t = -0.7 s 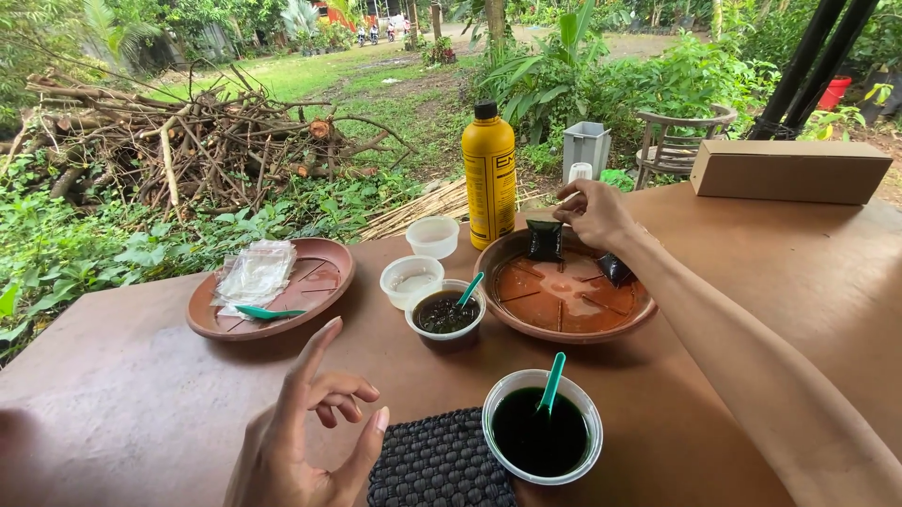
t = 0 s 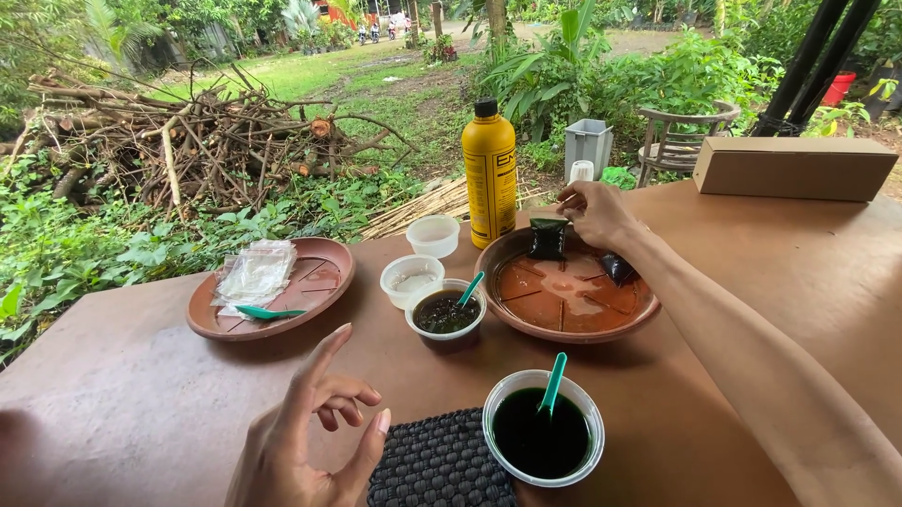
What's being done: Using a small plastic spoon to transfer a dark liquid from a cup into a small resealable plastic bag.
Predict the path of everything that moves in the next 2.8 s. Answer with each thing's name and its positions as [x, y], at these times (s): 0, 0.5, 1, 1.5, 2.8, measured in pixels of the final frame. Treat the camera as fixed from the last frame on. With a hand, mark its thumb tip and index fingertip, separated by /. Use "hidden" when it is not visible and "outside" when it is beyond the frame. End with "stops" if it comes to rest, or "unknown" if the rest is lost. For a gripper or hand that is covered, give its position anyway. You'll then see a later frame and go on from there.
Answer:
small plastic bag of dark green liquid: [547, 238] [547, 238] [547, 238] [544, 238] [428, 380]
left hand: [383, 417]/[342, 326] [380, 414]/[344, 326] [388, 416]/[363, 336] [386, 416]/[361, 336] [423, 351]/[364, 246]
right hand: [565, 213]/[558, 200] [574, 205]/[564, 192] [568, 211]/[557, 197] [549, 213]/[546, 200] [421, 339]/[417, 318]

